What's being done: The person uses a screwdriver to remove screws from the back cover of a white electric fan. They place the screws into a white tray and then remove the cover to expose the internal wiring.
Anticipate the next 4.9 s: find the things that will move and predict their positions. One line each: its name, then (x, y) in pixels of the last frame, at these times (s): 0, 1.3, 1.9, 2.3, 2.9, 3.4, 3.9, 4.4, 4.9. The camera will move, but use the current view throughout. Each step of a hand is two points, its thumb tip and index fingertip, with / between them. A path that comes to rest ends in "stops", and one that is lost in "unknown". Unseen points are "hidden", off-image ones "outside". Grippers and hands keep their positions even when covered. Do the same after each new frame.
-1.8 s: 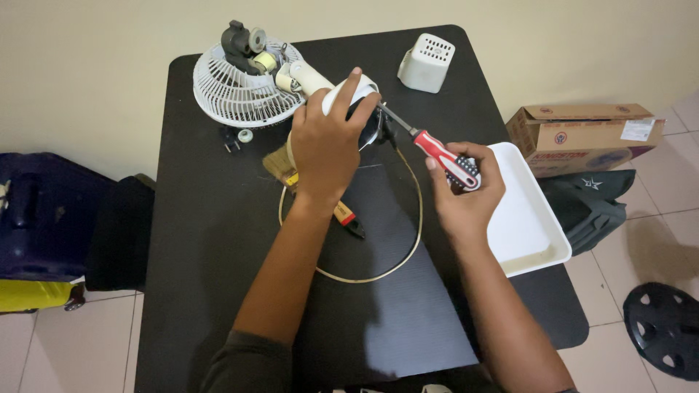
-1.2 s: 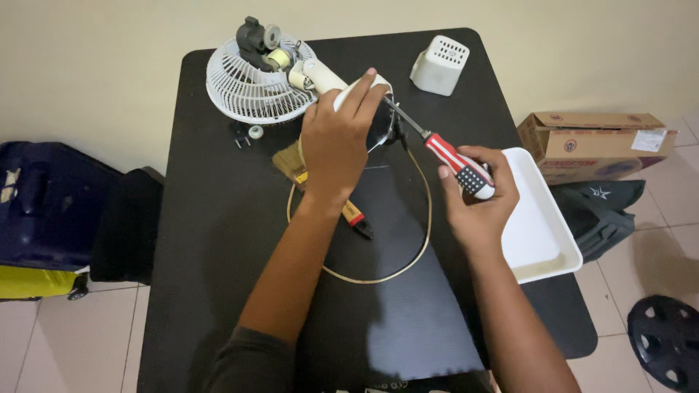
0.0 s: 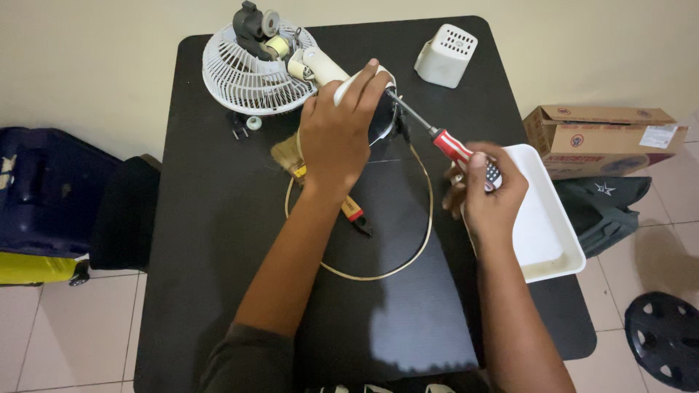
screwdriver with flag-pattern handle: (443, 140) (442, 139) (443, 138) (442, 143) (439, 143) (436, 144) (467, 148) (516, 144) (505, 152)
left hand: (362, 105)/(383, 70) (364, 105)/(385, 74) (366, 107)/(387, 78) (370, 110)/(395, 86) (373, 100)/(388, 77) (383, 100)/(386, 89) (406, 94)/(402, 94) (475, 177)/(484, 171) (470, 184)/(477, 165)
right hand: (470, 156)/(462, 154) (452, 154)/(463, 151) (445, 155)/(461, 150) (442, 162)/(452, 151) (438, 153)/(452, 143) (426, 148)/(435, 134) (459, 156)/(468, 142) (508, 148)/(520, 139) (497, 154)/(506, 146)

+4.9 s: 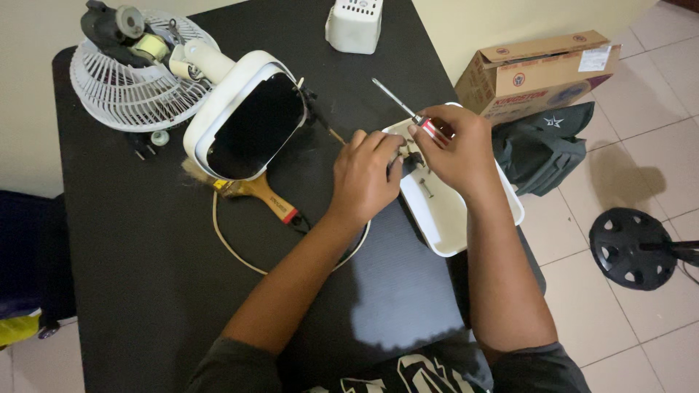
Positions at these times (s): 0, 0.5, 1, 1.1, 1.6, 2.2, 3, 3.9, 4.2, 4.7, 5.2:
screwdriver with flag-pattern handle: (423, 122) (380, 136) (350, 136) (349, 139) (349, 139) (353, 140) (345, 138) (355, 133) (351, 135) (353, 136) (349, 141)
white electric fan: (199, 81) (199, 81) (190, 86) (186, 86) (191, 90) stops
left hand: (398, 163)/(399, 142) (339, 134)/(343, 121) (297, 126)/(291, 106) (282, 121)/(272, 94) (275, 121)/(248, 79) (256, 117)/(251, 77) (259, 106)/(245, 69) (251, 109)/(244, 69) stops
right hand: (414, 127)/(423, 115) (380, 151)/(381, 132) (357, 150)/(356, 128) (355, 151)/(352, 130) (356, 151)/(355, 131) (359, 149)/(357, 154) (344, 153)/(354, 133) (367, 145)/(375, 146) (355, 150)/(365, 134) (357, 152)/(368, 138) (355, 153)/(369, 150)

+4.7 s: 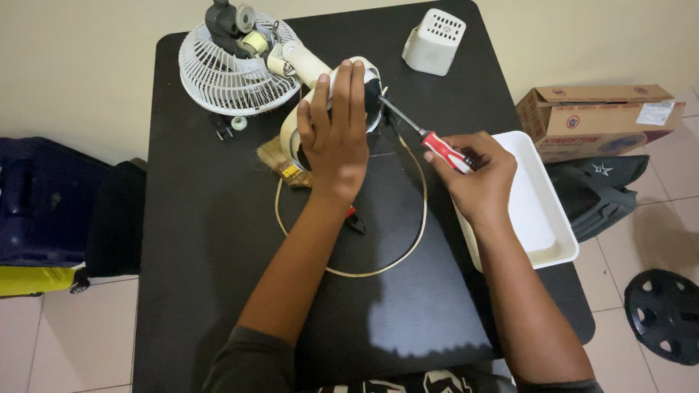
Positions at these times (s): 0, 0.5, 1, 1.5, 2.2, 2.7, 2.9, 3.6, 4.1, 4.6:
left hand: (346, 100)/(356, 64) (346, 100)/(353, 65) (346, 106)/(359, 69) (381, 127)/(390, 102) (411, 120)/(410, 131) (413, 121)/(414, 128) (413, 117)/(417, 123) (417, 116)/(423, 121) (414, 119)/(415, 118) (415, 135)/(387, 116)
right hand: (429, 155)/(442, 144) (428, 156)/(442, 155) (425, 154)/(437, 148) (428, 169)/(434, 151) (428, 158)/(439, 145) (435, 157)/(446, 157) (433, 156)/(446, 150) (445, 160)/(457, 150) (437, 164)/(453, 149) (430, 160)/(441, 148)

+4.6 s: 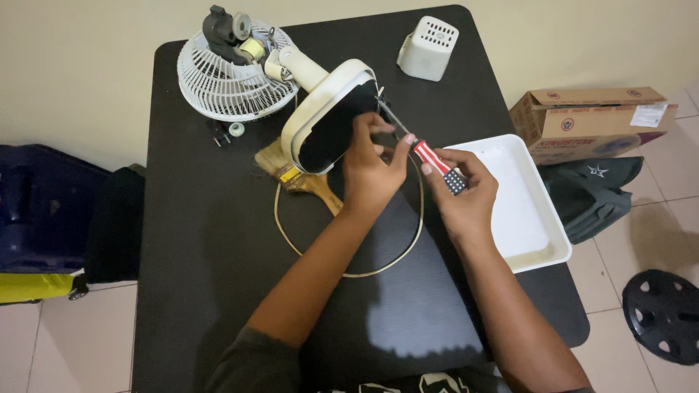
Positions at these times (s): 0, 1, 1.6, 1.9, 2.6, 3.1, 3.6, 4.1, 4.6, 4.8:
screwdriver with flag-pattern handle: (421, 148) (423, 145) (419, 149) (417, 147) (420, 143) (431, 152) (528, 136) (483, 140) (437, 150) (433, 149)
small metal screw: hidden hidden hidden hidden (375, 95) (376, 104) (463, 166) (456, 163) hidden hidden
left hand: (410, 140)/(382, 121) (413, 140)/(372, 95) (397, 128)/(374, 100) (394, 124)/(375, 103) (373, 108)/(380, 96) (379, 105)/(387, 109) (459, 172)/(456, 162) (447, 164)/(455, 153) (383, 134)/(397, 107) (383, 126)/(374, 95)
right hand: (426, 165)/(436, 153) (429, 167)/(446, 152) (422, 167)/(433, 151) (422, 169)/(430, 155) (426, 162)/(434, 146) (444, 171)/(445, 156) (537, 148)/(546, 145) (495, 150)/(499, 145) (453, 157)/(452, 154) (448, 158)/(447, 154)

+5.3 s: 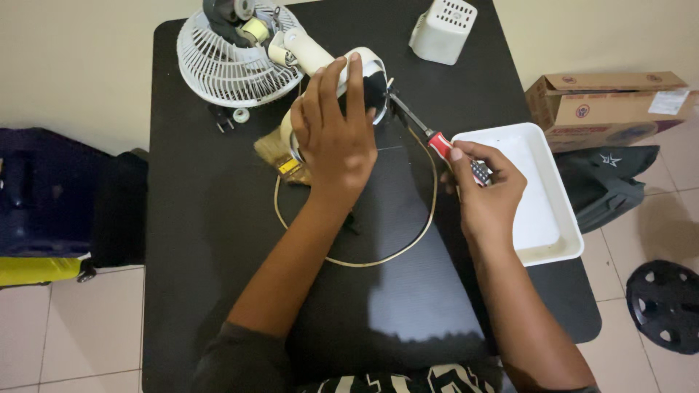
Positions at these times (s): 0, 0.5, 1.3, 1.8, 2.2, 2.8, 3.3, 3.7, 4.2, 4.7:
screwdriver with flag-pattern handle: (438, 141) (430, 150) stops
left hand: (370, 109)/(353, 61) (355, 102)/(346, 65) (356, 105)/(348, 68) (351, 103)/(348, 67) (352, 107)/(346, 69) (346, 106)/(345, 70) (346, 101)/(344, 67) (348, 101)/(344, 66) (357, 106)/(345, 65) (397, 132)/(396, 138)
right hand: (453, 153)/(454, 147) (447, 159)/(447, 158) (443, 159)/(431, 180) (442, 163)/(432, 180) (427, 174)/(438, 163) (427, 171)/(440, 163) (435, 170)/(444, 158) (443, 160)/(442, 169) (436, 164)/(449, 161) (439, 165)/(442, 163)

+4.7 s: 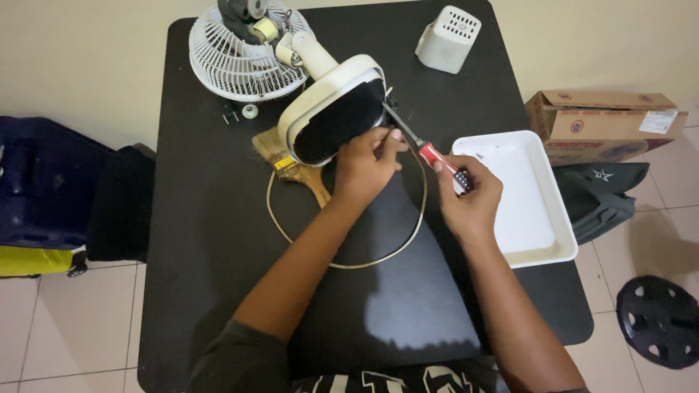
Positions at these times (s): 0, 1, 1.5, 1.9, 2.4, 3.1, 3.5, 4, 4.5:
screwdriver with flag-pattern handle: (426, 151) (429, 148) (424, 153) (431, 147) (437, 150) (437, 150) (430, 152) (431, 150) (445, 154)
left hand: (401, 130)/(399, 136) (414, 121)/(417, 130) (406, 117)/(419, 118) (415, 121)/(418, 124) (439, 146)/(433, 157) (436, 144)/(428, 149) (420, 142)/(423, 134) (402, 132)/(386, 95) (402, 132)/(395, 106)
right hand: (439, 164)/(442, 163) (434, 171)/(447, 159) (441, 165)/(435, 172) (438, 167)/(454, 155) (438, 168)/(453, 159) (443, 165)/(453, 157) (445, 156)/(442, 159) (438, 167)/(447, 154) (454, 169)/(466, 159)

